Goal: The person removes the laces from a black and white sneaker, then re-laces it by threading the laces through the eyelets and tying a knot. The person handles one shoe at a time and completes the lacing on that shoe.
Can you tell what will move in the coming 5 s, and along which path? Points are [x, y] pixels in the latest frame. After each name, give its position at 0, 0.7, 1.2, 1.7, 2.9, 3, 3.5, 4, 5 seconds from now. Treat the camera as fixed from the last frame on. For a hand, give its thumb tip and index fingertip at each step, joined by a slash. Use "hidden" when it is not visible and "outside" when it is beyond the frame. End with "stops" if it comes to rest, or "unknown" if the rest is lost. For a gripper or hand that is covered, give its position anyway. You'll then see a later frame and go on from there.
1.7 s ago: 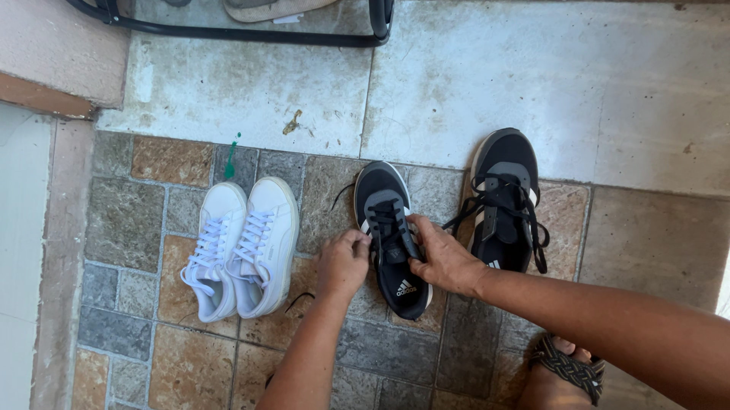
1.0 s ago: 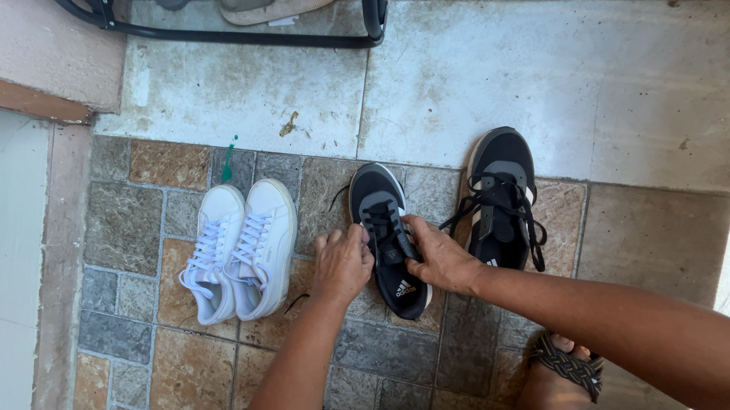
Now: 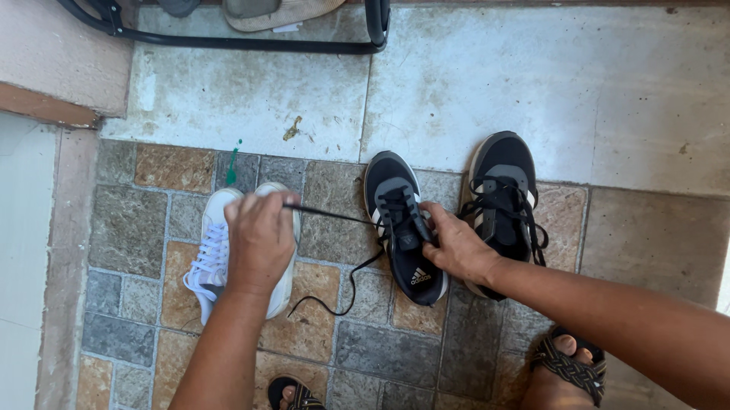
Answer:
black shoelace: [359, 221] [400, 208] [429, 199] [460, 181] [501, 175] [497, 170] [476, 184] [511, 144] [444, 225]
left hand: [287, 207]/[295, 200] [497, 96]/[538, 75] [369, 189]/[371, 171] [403, 182]/[410, 177] [481, 176]/[482, 189] [448, 187]/[451, 201] [418, 205]/[423, 216] [506, 160]/[511, 168] [428, 216]/[425, 215]
right hand: [424, 245]/[421, 202] [450, 196]/[436, 178] [537, 125]/[526, 131] [599, 94]/[592, 104] [669, 65]/[664, 75] [677, 67]/[674, 76] [693, 56]/[691, 64] [722, 55]/[720, 57] [493, 188]/[488, 180]

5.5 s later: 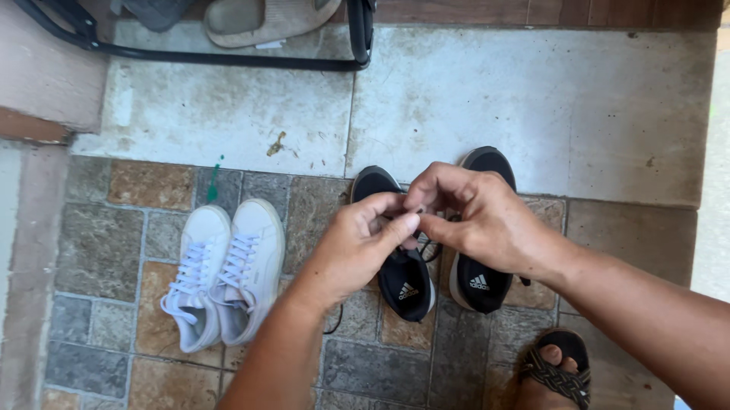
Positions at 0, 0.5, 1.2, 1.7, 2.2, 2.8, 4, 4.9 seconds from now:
black sneaker with white stripes: [395, 246] [395, 246] [393, 242] [394, 242] [394, 242] [394, 242] [417, 234] [414, 232]
black shoelace: [412, 219] [404, 222] [394, 239] [400, 239] [400, 240] [397, 236] [397, 228] [404, 224]
left hand: [416, 219]/[424, 212] [402, 222]/[403, 226] [391, 251]/[390, 251] [401, 244]/[398, 246] [402, 245]/[400, 246] [406, 246]/[405, 249] [368, 222]/[370, 228] [381, 216]/[384, 224]
right hand: [421, 222]/[412, 215] [415, 224]/[413, 215] [414, 250]/[415, 239] [418, 245]/[414, 241] [419, 245]/[415, 241] [418, 239]/[414, 240] [482, 225]/[468, 214] [441, 233]/[436, 222]

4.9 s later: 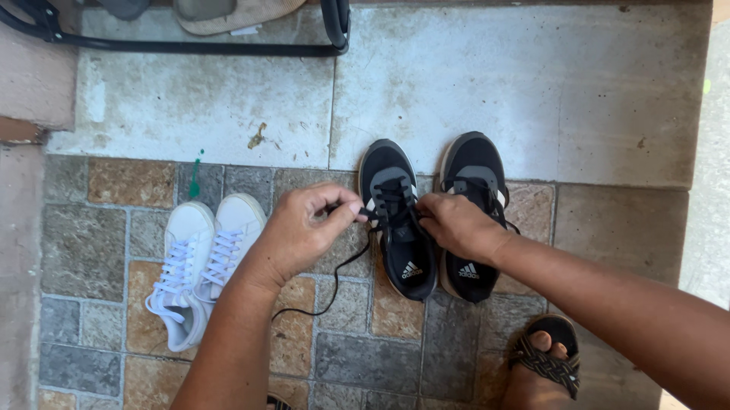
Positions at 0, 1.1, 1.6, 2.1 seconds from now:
black sneaker with white stripes: [398, 220] [409, 221] stops
black shoelace: [386, 213] [417, 218] [420, 207] [426, 216]
left hand: [359, 207]/[363, 215] [385, 210]/[389, 210] [411, 212]/[425, 188] [405, 234]/[392, 172]
right hand: [425, 221]/[420, 209] [528, 208]/[517, 220] [446, 220]/[439, 203] [503, 216]/[514, 225]

